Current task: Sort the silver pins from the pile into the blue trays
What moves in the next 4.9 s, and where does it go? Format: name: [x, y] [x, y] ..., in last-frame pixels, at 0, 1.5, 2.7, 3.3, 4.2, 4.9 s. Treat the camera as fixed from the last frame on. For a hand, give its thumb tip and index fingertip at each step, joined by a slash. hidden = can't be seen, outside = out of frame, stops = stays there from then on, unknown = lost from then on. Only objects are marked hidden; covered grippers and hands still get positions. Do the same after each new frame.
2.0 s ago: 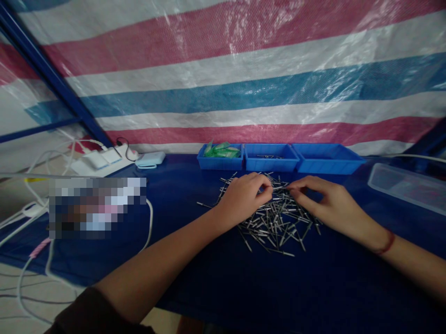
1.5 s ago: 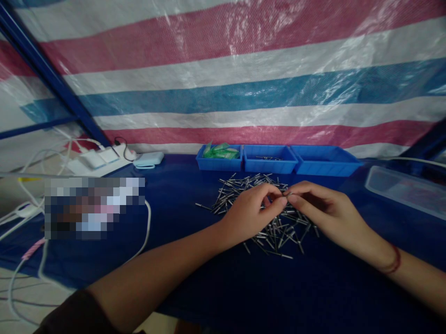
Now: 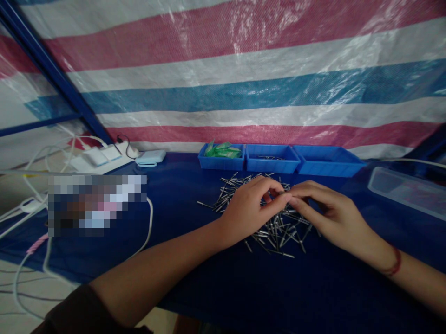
left hand: [288, 198]/[284, 198] [242, 177]/[249, 177] [270, 187]/[270, 187] [280, 191]/[281, 190] [282, 193]/[282, 191] [281, 187]/[276, 187]
right hand: [292, 204]/[284, 200] [292, 182]/[286, 180] [282, 187]/[279, 183] [286, 189]/[281, 188] [287, 190]/[277, 184] [281, 196]/[271, 193]

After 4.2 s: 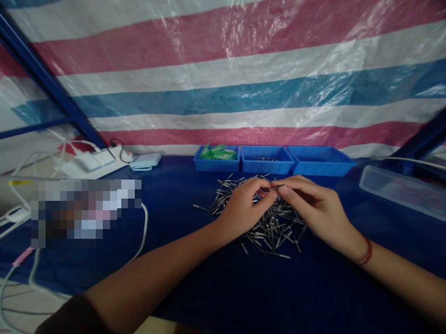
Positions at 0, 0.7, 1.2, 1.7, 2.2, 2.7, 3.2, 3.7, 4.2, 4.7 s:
silver pin: [275, 188] [275, 189] [282, 171] hidden hidden hidden hidden hidden hidden hidden
left hand: [276, 195]/[276, 193] [274, 189]/[270, 189] [266, 190]/[266, 183] [263, 198]/[264, 199] [267, 187]/[268, 185] [269, 189]/[266, 190] [265, 194]/[264, 194] [290, 198]/[285, 194] [288, 193]/[286, 191] [288, 195]/[285, 195]
right hand: [281, 191]/[271, 186] [275, 197]/[265, 195] [286, 181]/[283, 179] [278, 158]/[277, 159] [295, 181]/[289, 178] [291, 188]/[284, 184] [289, 190]/[282, 186] [291, 190]/[286, 190] [294, 193]/[289, 190] [296, 190]/[291, 187]

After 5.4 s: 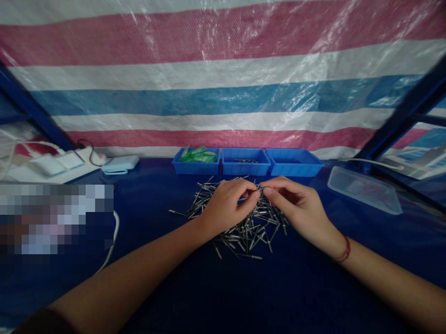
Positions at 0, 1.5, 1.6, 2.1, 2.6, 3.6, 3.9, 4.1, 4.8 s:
left hand: [257, 195]/[256, 195] [239, 177]/[242, 181] [236, 177]/[238, 181] [239, 193]/[235, 194] [256, 190]/[255, 192] [263, 199]/[262, 199] [263, 199]/[263, 198] [263, 199]/[262, 199] [264, 198]/[262, 194]
right hand: [265, 192]/[260, 188] [265, 160]/[263, 159] [271, 171]/[268, 169] [274, 184]/[269, 182] [267, 192]/[262, 188] [267, 195]/[265, 194] [267, 196]/[264, 191] [267, 196]/[264, 191] [265, 200]/[259, 201]

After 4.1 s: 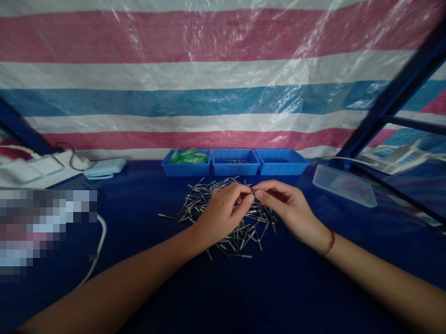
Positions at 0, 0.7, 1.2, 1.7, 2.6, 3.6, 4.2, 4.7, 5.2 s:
silver pin: [252, 191] [250, 193] [254, 152] hidden hidden hidden hidden hidden hidden
silver pin: hidden hidden hidden hidden hidden [245, 187] [246, 187] [248, 187] [251, 151]
left hand: [252, 199]/[251, 199] [252, 198]/[251, 194] [223, 178]/[229, 171] [220, 193]/[224, 195] [238, 197]/[237, 198] [244, 193]/[245, 191] [244, 193]/[247, 189] [242, 191]/[244, 188] [231, 184]/[236, 175]
right hand: [255, 195]/[253, 191] [254, 200]/[248, 201] [256, 157]/[254, 160] [254, 188]/[249, 188] [246, 196]/[242, 196] [245, 196]/[241, 199] [245, 197]/[242, 199] [252, 192]/[250, 190] [253, 152]/[255, 157]

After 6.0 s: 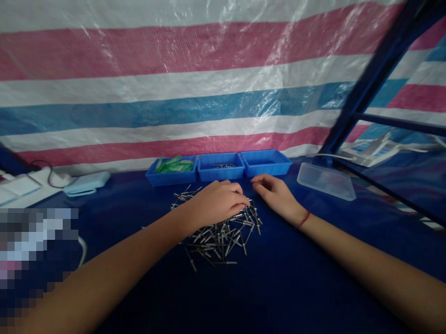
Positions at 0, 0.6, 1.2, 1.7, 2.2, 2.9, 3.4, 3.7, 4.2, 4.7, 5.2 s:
silver pin: hidden hidden [239, 200] [230, 213] [227, 211] [227, 155] hidden hidden hidden hidden hidden
left hand: [243, 205]/[248, 206] [252, 202]/[244, 206] [236, 208]/[237, 207] [231, 218]/[232, 217] [225, 215]/[226, 216] [199, 193]/[200, 186] [212, 211]/[220, 209] [224, 223]/[227, 219] [221, 216]/[221, 207] [221, 210]/[221, 213] [223, 213]/[222, 214]
right hand: [254, 185]/[250, 182] [254, 188]/[248, 185] [241, 199]/[237, 205] [233, 215]/[229, 215] [234, 214]/[228, 211] [230, 160]/[229, 162] [244, 195]/[238, 196] [239, 207]/[232, 211] [233, 204]/[228, 206] [224, 206]/[224, 202] [224, 209]/[220, 207]

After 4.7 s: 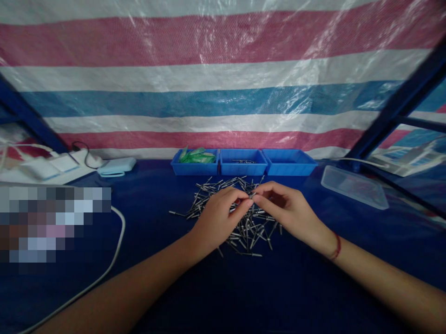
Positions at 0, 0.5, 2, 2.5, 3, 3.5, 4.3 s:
left hand: [251, 202]/[249, 205] [252, 205]/[250, 206] [236, 199]/[239, 189] [237, 199]/[240, 190] [238, 202]/[242, 191] [244, 201]/[242, 192] [243, 198]/[246, 196]

